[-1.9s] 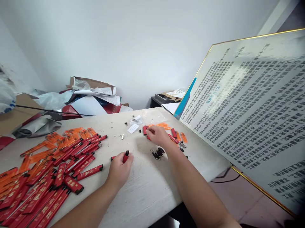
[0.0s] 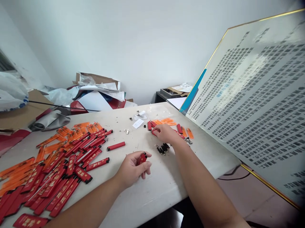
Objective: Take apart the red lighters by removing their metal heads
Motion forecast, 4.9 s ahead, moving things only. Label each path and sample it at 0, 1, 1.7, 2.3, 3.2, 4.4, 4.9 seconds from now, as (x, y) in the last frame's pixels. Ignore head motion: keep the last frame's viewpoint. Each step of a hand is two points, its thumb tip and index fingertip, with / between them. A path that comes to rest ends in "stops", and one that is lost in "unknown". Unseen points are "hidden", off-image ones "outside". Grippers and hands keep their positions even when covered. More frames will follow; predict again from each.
red lighter with black top: (142, 160) (140, 164) (140, 162) (143, 161) (148, 160) (151, 167) (150, 169)
left hand: (153, 161)/(150, 158) (147, 151)/(149, 154) (144, 149)/(147, 152) (146, 152)/(148, 151) (151, 165)/(155, 159) (154, 175)/(155, 158) (154, 177)/(155, 161)
right hand: (155, 133)/(155, 134) (173, 129)/(171, 126) (169, 130)/(173, 134) (167, 127)/(173, 132) (165, 130)/(169, 134) (161, 133)/(161, 135) (161, 133)/(161, 135)

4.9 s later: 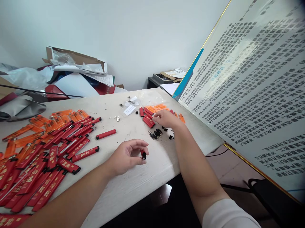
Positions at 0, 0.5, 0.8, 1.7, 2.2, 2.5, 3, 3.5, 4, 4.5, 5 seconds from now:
red lighter with black top: (143, 154) (142, 154) (141, 152) (140, 143) (135, 141) (135, 139) (136, 140) (135, 141) (135, 141) (136, 142) (133, 143)
left hand: (147, 161)/(148, 146) (148, 161)/(145, 153) (149, 158)/(145, 152) (142, 144)/(145, 141) (139, 142)/(139, 138) (139, 141)/(141, 132) (136, 142)/(141, 136) (135, 141)/(141, 137) (135, 141)/(141, 138) (135, 142)/(141, 139) (134, 144)/(140, 138)
right hand: (154, 119)/(154, 121) (153, 119)/(153, 120) (153, 119)/(153, 121) (151, 119)/(153, 122) (145, 140)/(137, 132) (136, 145)/(130, 140) (136, 148)/(130, 142) (137, 148)/(130, 143) (137, 148)/(129, 143) (136, 148)/(130, 145) (135, 148)/(130, 146)

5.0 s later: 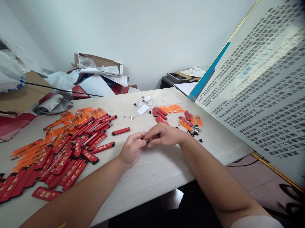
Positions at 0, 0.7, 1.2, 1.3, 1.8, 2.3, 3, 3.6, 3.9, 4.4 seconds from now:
red lighter with black top: (147, 142) (147, 142) (147, 141) (147, 141) (147, 140) (152, 137) (151, 138) (146, 137) stops
left hand: (148, 143)/(154, 138) (147, 143)/(154, 138) (147, 142)/(153, 137) (146, 141)/(152, 137) (146, 140)/(151, 137) (149, 138)/(153, 134) (153, 138)/(156, 139) (148, 135)/(150, 141) stops
right hand: (149, 147)/(143, 144) (149, 148)/(141, 144) (148, 147)/(141, 143) (148, 147)/(140, 141) (149, 146)/(141, 141) (155, 142)/(147, 138) (149, 140)/(150, 138) (151, 133)/(143, 130) (150, 133)/(145, 132) (151, 134)/(148, 135)

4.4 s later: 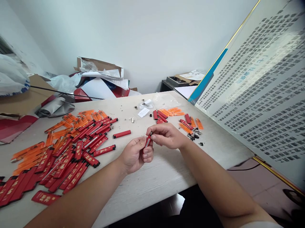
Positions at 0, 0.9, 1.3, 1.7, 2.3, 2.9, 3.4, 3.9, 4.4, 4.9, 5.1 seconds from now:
red lighter with black top: (148, 141) (148, 140) (146, 141) (147, 143) (145, 147) (149, 134) (147, 136) (147, 140) (149, 142) (149, 145) (149, 144)
left hand: (150, 136)/(149, 145) (148, 136)/(149, 145) (149, 138)/(149, 144) (148, 139)/(149, 147) (147, 140)/(146, 152) (149, 136)/(153, 137) (152, 140)/(150, 134) (151, 141)/(152, 138) (153, 143)/(153, 140) (153, 146)/(152, 145) (154, 145)/(153, 143)
right hand: (152, 137)/(149, 138) (152, 137)/(148, 138) (151, 138)/(146, 132) (152, 143)/(149, 136) (149, 149)/(146, 146) (146, 137)/(149, 138) (177, 119)/(177, 120) unknown

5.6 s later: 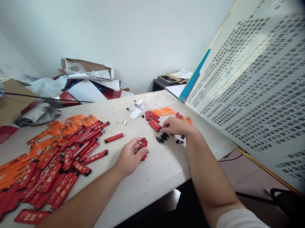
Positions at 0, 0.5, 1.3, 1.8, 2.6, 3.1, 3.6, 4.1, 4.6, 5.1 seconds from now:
red lighter with black top: (143, 149) (138, 146) (135, 144) (140, 146) stops
bunch of orange lighters: (157, 113) (157, 113) (157, 113) (157, 113) (157, 113) (155, 111) (154, 119) (146, 133) stops
left hand: (149, 147)/(145, 142) (144, 144)/(142, 141) (143, 143)/(142, 144) (140, 149)/(144, 142) (139, 147)/(141, 138) (139, 147)/(142, 140) (140, 148)/(142, 140) stops
right hand: (163, 131)/(165, 132) (167, 133)/(168, 135) (165, 133)/(166, 134) (159, 126)/(161, 127) (171, 108)/(168, 106) (154, 114)/(156, 113) (154, 123)/(157, 123) (157, 121)/(160, 124) (177, 124)/(179, 126) (172, 128)/(174, 128)

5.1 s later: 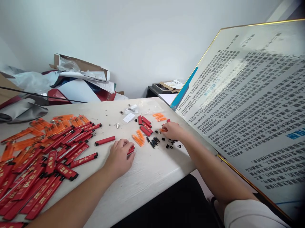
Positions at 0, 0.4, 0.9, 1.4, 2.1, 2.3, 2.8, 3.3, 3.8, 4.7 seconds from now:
orange lighter: hidden hidden hidden (178, 127) (178, 126) (179, 126) (132, 138) (127, 144) (132, 148) (130, 144)
left hand: (133, 152)/(134, 146) (132, 152)/(133, 146) (132, 151)/(133, 146) (133, 151)/(133, 147) (133, 151)/(133, 147) (133, 150)/(133, 144) (128, 148)/(128, 134) (127, 146)/(133, 139) (134, 150)/(140, 146) (133, 147)/(134, 154)
right hand: (163, 133)/(164, 133) (162, 136)/(160, 134) (174, 126)/(171, 127) (178, 123)/(175, 123) (178, 129)/(179, 126) (179, 130)/(178, 128) (133, 142)/(135, 140) (135, 145)/(131, 145) (138, 147)/(137, 150) (133, 142)/(136, 143)

